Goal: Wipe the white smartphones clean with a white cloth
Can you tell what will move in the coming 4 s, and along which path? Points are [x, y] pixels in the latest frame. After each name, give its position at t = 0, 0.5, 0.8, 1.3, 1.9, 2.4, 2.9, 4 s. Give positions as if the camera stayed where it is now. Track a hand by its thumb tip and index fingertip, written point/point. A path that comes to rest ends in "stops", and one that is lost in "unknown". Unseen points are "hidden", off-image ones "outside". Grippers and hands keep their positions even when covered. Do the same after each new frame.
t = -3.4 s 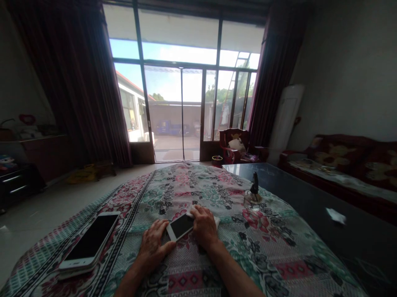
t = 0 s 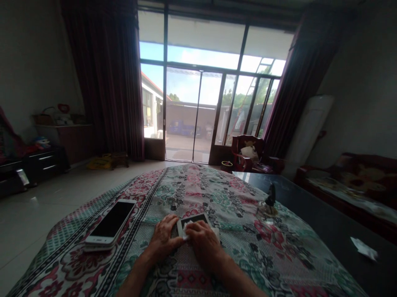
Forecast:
white cloth: [187, 228] [180, 221] [183, 228] [178, 226] [176, 227] [181, 223] [197, 216] [181, 225]
right hand: [189, 237]/[182, 235] [183, 225]/[178, 224] [185, 237]/[180, 237] [181, 232]/[176, 232] [178, 232]/[175, 232] [183, 230]/[178, 227] [200, 221]/[195, 221] [183, 233]/[179, 230]

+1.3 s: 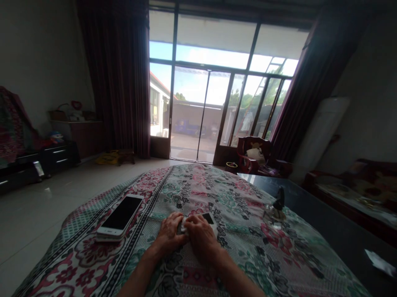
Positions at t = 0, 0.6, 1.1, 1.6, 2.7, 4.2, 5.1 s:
white cloth: [184, 224] [182, 225] [187, 221] [203, 216] [187, 224] [197, 227] [210, 220]
right hand: [187, 230]/[182, 230] [184, 230]/[181, 229] [189, 228]/[183, 225] [206, 221]/[201, 221] [189, 231]/[185, 228] [202, 234]/[195, 231] [214, 229]/[207, 220]

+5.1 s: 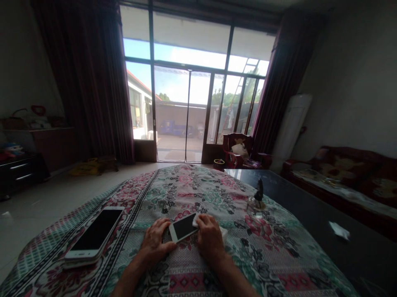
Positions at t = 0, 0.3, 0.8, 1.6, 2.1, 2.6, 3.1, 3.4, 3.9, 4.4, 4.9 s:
white cloth: [196, 220] [172, 231] [189, 218] [174, 225] [174, 226] [189, 222] [197, 218] [176, 229] [175, 228] [190, 217] [195, 215]
right hand: [200, 229]/[193, 221] [175, 244]/[170, 240] [191, 224]/[186, 220] [179, 232]/[174, 226] [179, 237]/[172, 233] [194, 233]/[185, 229] [202, 227]/[194, 223] [184, 239]/[175, 239] [179, 237]/[172, 235] [193, 224]/[187, 218] [199, 219]/[193, 212]

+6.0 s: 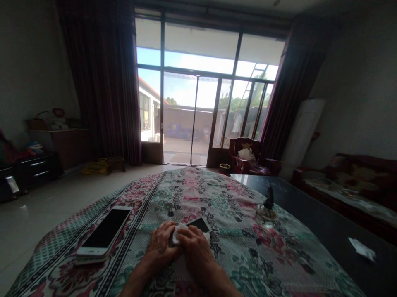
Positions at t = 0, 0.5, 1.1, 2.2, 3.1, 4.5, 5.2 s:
white cloth: [177, 233] [199, 220] [192, 229] [181, 233] [199, 218] [184, 223] [178, 229]
right hand: [179, 243]/[172, 240] [204, 228]/[197, 219] [197, 237]/[188, 231] [186, 243]/[177, 238] [203, 228]/[197, 216] [190, 234]/[182, 222] [184, 238]/[174, 231]

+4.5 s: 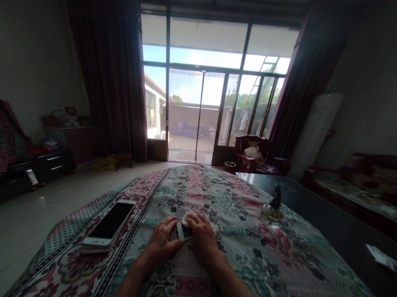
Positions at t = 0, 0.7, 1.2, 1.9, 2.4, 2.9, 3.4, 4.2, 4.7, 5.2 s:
white cloth: [186, 219] [180, 225] [185, 230] [187, 227] [188, 220] [202, 216] [186, 221] [197, 217] [188, 221] [180, 226]
right hand: [192, 231]/[185, 219] [186, 234]/[176, 226] [190, 243]/[179, 238] [194, 239]/[185, 229] [192, 229]/[186, 220] [208, 223]/[200, 213] [192, 229]/[184, 220] [202, 222]/[195, 214] [193, 228]/[185, 220] [185, 235]/[176, 227]

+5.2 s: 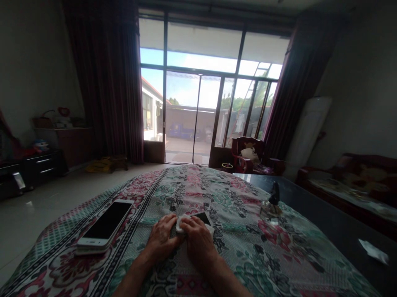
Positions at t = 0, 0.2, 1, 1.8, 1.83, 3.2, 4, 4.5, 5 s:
white cloth: [180, 224] [194, 217] [191, 220] [184, 226] [184, 226] [198, 221] [196, 215] [197, 215] [188, 227]
right hand: [185, 233]/[176, 225] [201, 225]/[191, 218] [199, 230]/[187, 226] [191, 238]/[180, 232] [192, 236]/[181, 231] [206, 225]/[195, 224] [204, 225]/[195, 215] [203, 224]/[194, 215] [194, 231]/[188, 234]

